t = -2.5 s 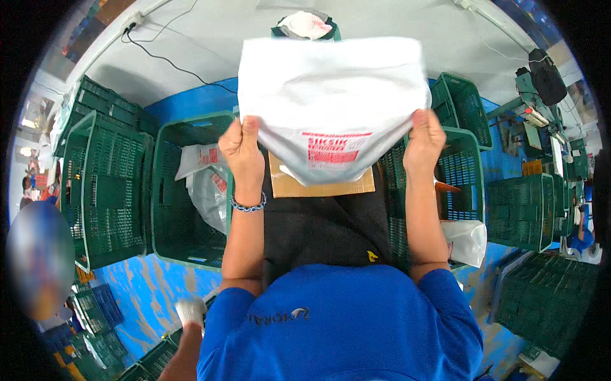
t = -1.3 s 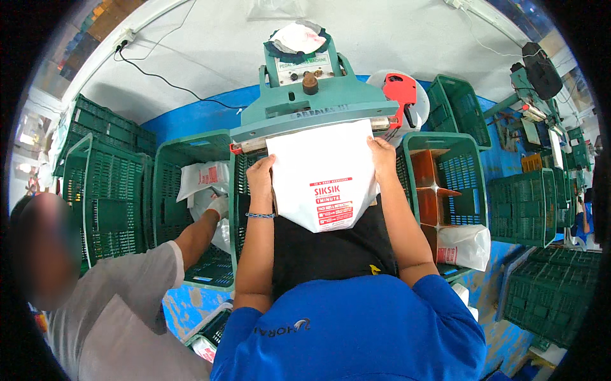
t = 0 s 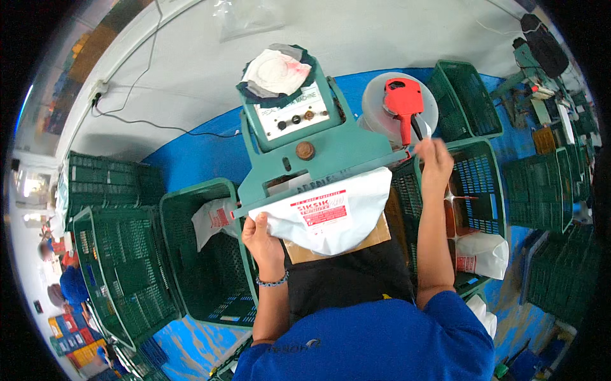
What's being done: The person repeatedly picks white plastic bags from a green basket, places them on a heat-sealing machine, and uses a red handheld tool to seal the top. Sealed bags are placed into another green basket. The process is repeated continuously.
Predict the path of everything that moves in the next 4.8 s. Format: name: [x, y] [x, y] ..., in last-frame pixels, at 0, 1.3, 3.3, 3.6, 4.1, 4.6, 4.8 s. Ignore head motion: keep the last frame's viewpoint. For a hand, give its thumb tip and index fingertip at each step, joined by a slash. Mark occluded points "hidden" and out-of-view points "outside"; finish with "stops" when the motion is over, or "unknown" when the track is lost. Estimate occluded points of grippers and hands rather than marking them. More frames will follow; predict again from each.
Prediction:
white plastic bag with red print: [327, 211] [328, 219] [343, 207] [341, 207] [344, 206] [346, 201] [346, 202]
red handheld label gun: [404, 105] [407, 262] [402, 101] stops
left hand: [259, 213]/[262, 207] [265, 212]/[266, 205] [329, 244]/[313, 227] [328, 245]/[313, 227] [329, 243]/[310, 226] stops
right hand: [420, 144]/[419, 142] [420, 291]/[423, 269] [365, 232]/[380, 206] [363, 230]/[380, 204] [366, 229]/[380, 205] [368, 225]/[382, 203] [368, 223]/[381, 204]

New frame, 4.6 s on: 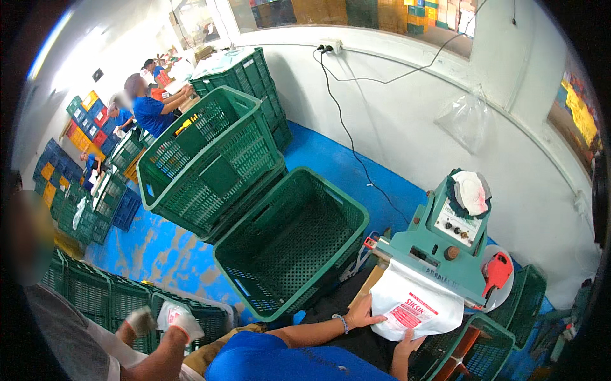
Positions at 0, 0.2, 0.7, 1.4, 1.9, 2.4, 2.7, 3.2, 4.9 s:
white plastic bag with red print: [415, 303] [414, 303] [413, 305] [417, 303] [409, 301] [410, 299] [409, 297] [411, 299] [276, 256]
left hand: [384, 318]/[385, 294] [385, 319]/[385, 295] [384, 320]/[381, 294] [387, 317]/[384, 290] [381, 314]/[381, 296] [381, 311]/[382, 294] [381, 313]/[381, 295] [362, 276]/[371, 277] [255, 262]/[246, 255]
right hand: [409, 330]/[426, 325] [409, 329]/[424, 326] [407, 331]/[426, 327] [412, 327]/[426, 321] [403, 323]/[422, 317] [462, 313]/[468, 301] [463, 291]/[462, 285] [453, 313]/[451, 307] outside

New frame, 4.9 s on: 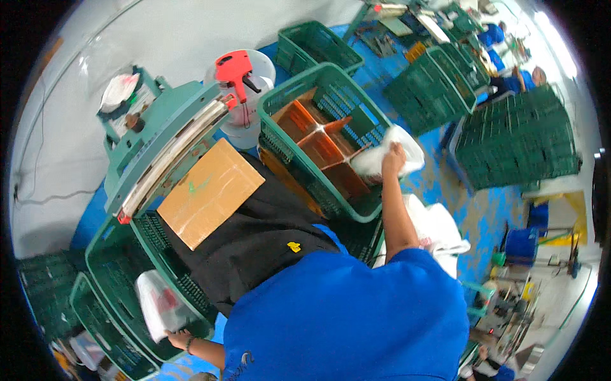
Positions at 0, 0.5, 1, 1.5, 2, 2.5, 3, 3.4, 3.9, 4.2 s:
white plastic bag with red print: [160, 303] [156, 281] stops
white plastic bag with red print: [390, 155] [406, 111] [184, 149] [112, 165] [142, 189] [164, 176] [136, 155] [197, 189] [210, 186] [202, 188]
left hand: [169, 324]/[166, 330] [338, 124]/[331, 71] [139, 175]/[133, 170] [50, 207]/[66, 200] [77, 222]/[91, 220] [135, 214]/[136, 210] [103, 221]/[118, 227] [167, 217]/[177, 222] [165, 205]/[169, 205] [152, 204]/[156, 205]
right hand: [393, 144]/[391, 147] [419, 44]/[422, 51] [268, 87]/[247, 86] [220, 54]/[221, 44] [193, 109]/[196, 88] [219, 128]/[212, 128] [221, 81]/[212, 85] [219, 152]/[222, 155] [240, 140]/[239, 143] [223, 128]/[226, 134]

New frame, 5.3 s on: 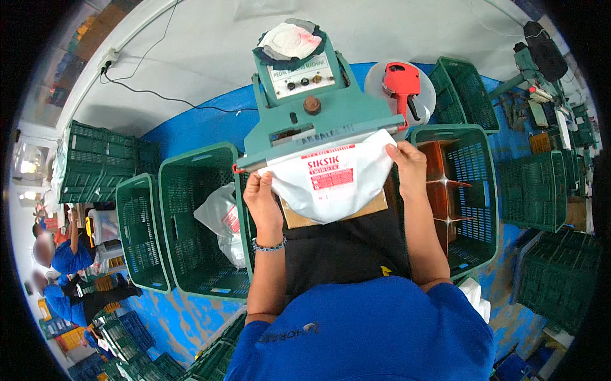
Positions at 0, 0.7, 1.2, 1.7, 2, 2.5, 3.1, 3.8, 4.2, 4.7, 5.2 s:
white plastic bag with red print: [330, 176] [327, 172] [326, 174] [329, 178] [331, 183] [315, 170] [318, 167] [304, 172] [332, 176] [347, 170] [344, 176]
red handheld label gun: [402, 84] [403, 79] [394, 199] [450, 133] [408, 77] [403, 81] stops
green crate with orange dividers: [453, 195] [453, 195] [453, 195] [453, 195] [453, 195] [458, 197] [492, 190] [513, 192] stops
yellow plastic crate: hidden hidden hidden hidden hidden hidden [431, 193] [468, 196] stops
left hand: [267, 174]/[270, 179] [265, 163]/[269, 165] [266, 158]/[271, 162] [292, 193]/[282, 179] [328, 214]/[305, 196] [303, 198]/[285, 185] [306, 178]/[295, 172] [294, 197]/[282, 186] [323, 202]/[298, 186] [334, 203]/[308, 181] [337, 208]/[306, 187]
right hand: [388, 147]/[387, 150] [400, 99]/[411, 102] [382, 240]/[390, 217] [441, 169]/[437, 154] [400, 98]/[417, 98] [418, 239]/[423, 215] [476, 221]/[480, 202] [394, 188]/[414, 166] [349, 194]/[364, 175] [365, 192]/[376, 172] [357, 198]/[374, 176]

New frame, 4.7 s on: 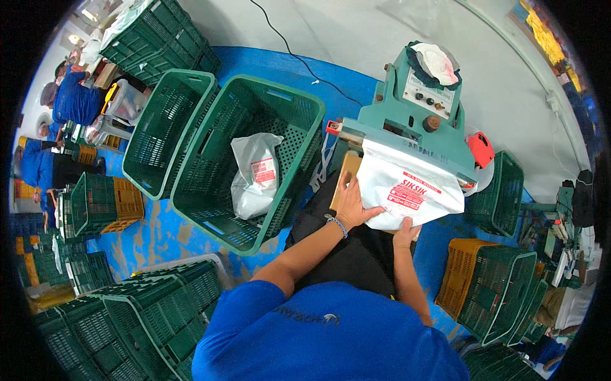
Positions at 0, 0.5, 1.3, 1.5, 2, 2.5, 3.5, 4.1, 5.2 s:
white plastic bag with red print: [406, 190] [398, 194] [395, 190] [395, 190] [392, 190] [397, 186] [395, 181] [396, 185] hidden
left hand: [386, 211]/[374, 179] [378, 216]/[362, 182] [376, 210]/[359, 178] [377, 214]/[361, 180] [373, 212]/[358, 178] [379, 207]/[359, 171] [367, 208]/[354, 177] [350, 128]/[356, 126] [321, 107]/[309, 77]
right hand: [405, 217]/[419, 207] [397, 218]/[417, 209] [397, 218]/[415, 206] [397, 219]/[416, 207] [396, 216]/[412, 204] [410, 220]/[425, 203] [466, 192]/[456, 185] [448, 198]/[442, 189] [427, 316]/[440, 321]

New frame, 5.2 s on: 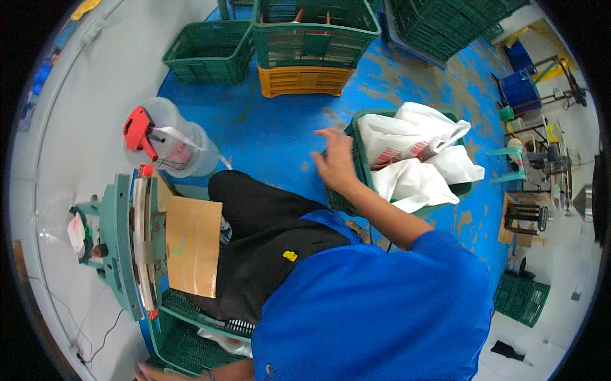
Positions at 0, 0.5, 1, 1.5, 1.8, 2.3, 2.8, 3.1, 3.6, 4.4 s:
white plastic bag with red print: [390, 139] [390, 139] [330, 99] [232, 88] [226, 82] [233, 94] [64, 246] outside [114, 367] [129, 345]
green crate holding white bags: [409, 160] [415, 158] [359, 137] [297, 119] stops
left hand: [135, 364]/[127, 369] [196, 198]/[188, 193] [200, 202]/[194, 199] [186, 187]/[182, 180] [224, 98]/[223, 84] [221, 119]/[217, 118] [45, 284]/[41, 296] [135, 357]/[128, 367] [100, 362]/[95, 366] [115, 344]/[112, 338]
right hand: [318, 156]/[321, 135] [360, 150]/[365, 156] [292, 114]/[304, 114] [211, 134]/[222, 120] [245, 102]/[233, 88] [269, 71]/[268, 73] unknown

